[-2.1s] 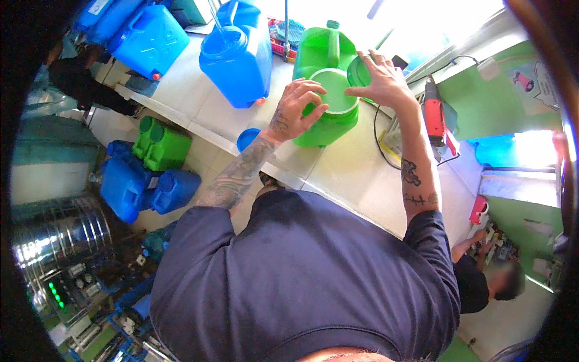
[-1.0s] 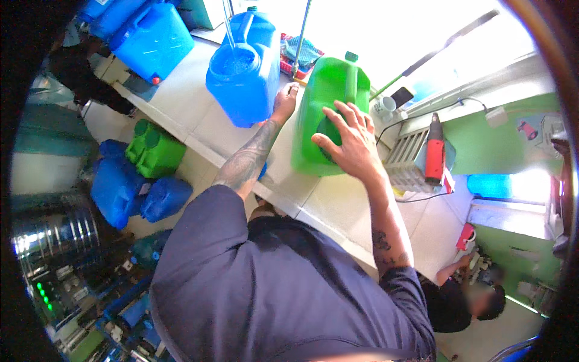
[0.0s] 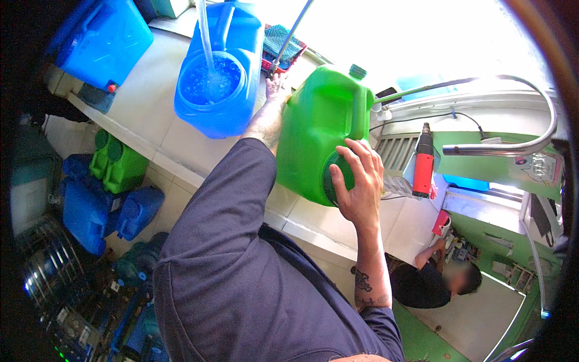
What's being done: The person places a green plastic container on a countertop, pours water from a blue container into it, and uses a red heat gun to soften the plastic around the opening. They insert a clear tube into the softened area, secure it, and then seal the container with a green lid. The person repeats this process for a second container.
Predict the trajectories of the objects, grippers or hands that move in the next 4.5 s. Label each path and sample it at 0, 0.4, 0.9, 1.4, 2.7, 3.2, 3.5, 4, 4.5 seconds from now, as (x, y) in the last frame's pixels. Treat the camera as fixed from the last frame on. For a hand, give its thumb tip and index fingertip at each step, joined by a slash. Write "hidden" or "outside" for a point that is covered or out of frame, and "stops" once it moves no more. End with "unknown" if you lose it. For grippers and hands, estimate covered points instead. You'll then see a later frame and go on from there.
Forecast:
blue round lid: hidden hidden (234, 182) (183, 154) (222, 133) stops
blue plastic jerrycan: (220, 72) (220, 72) (220, 72) (220, 72) (220, 72) (220, 72) (220, 72) (220, 72) (227, 91)
left hand: (289, 105)/(286, 99) (285, 107)/(281, 100) (231, 169)/(222, 154) (172, 147)/(167, 149) outside unknown
right hand: (334, 168)/(342, 150) (335, 169)/(343, 150) (334, 163)/(344, 145) (335, 163)/(344, 145) (331, 158)/(341, 138) (326, 154)/(337, 133) (329, 156)/(340, 135) (335, 160)/(344, 142) (337, 156)/(347, 137)

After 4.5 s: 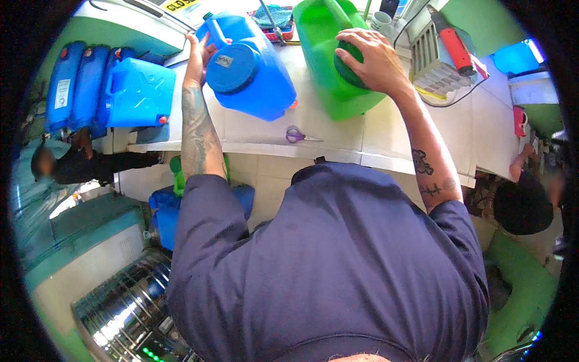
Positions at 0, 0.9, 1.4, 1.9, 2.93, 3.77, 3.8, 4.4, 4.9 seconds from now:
green round lid: (352, 63) (364, 61) (354, 61) (335, 63) (323, 64) (322, 66) (321, 66) (321, 61) (317, 61)
green plastic jerrycan: (337, 56) (352, 60) (373, 61) (362, 62) (349, 60) (351, 63) (351, 64) (349, 61) (343, 60)
small plastic drawer of green seals: hidden hidden (431, 87) (425, 89) (431, 96) (434, 93) (435, 92) (441, 94) (441, 98)
left hand: (186, 36)/(216, 30) (316, 57)/(307, 23) (323, 44)/(320, 31) (298, 60)/(297, 45) (289, 65)/(297, 50) (296, 65)/(300, 51) (295, 64)/(299, 50) (297, 62)/(301, 49) (291, 62)/(301, 49)
right hand: (339, 52)/(342, 36) (394, 32)/(383, 24) (426, 104)/(428, 101) (422, 101)/(425, 89) (424, 95)/(427, 90) (424, 109)/(429, 93) (425, 107)/(430, 91) (428, 119)/(432, 105) (430, 106)/(431, 100)

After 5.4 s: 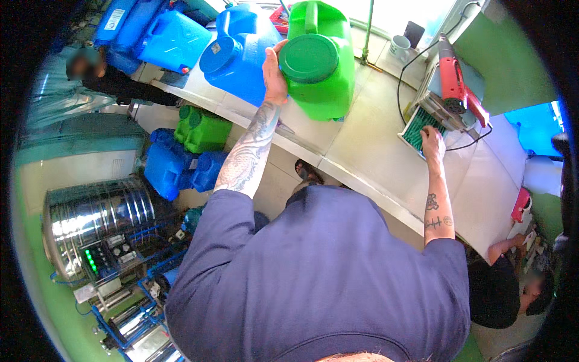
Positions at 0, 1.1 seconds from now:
green round lid: (308, 58) (323, 59)
left hand: (265, 50)/(288, 42) (213, 39)/(209, 39)
right hand: (422, 131)/(424, 129) (435, 134)/(440, 133)

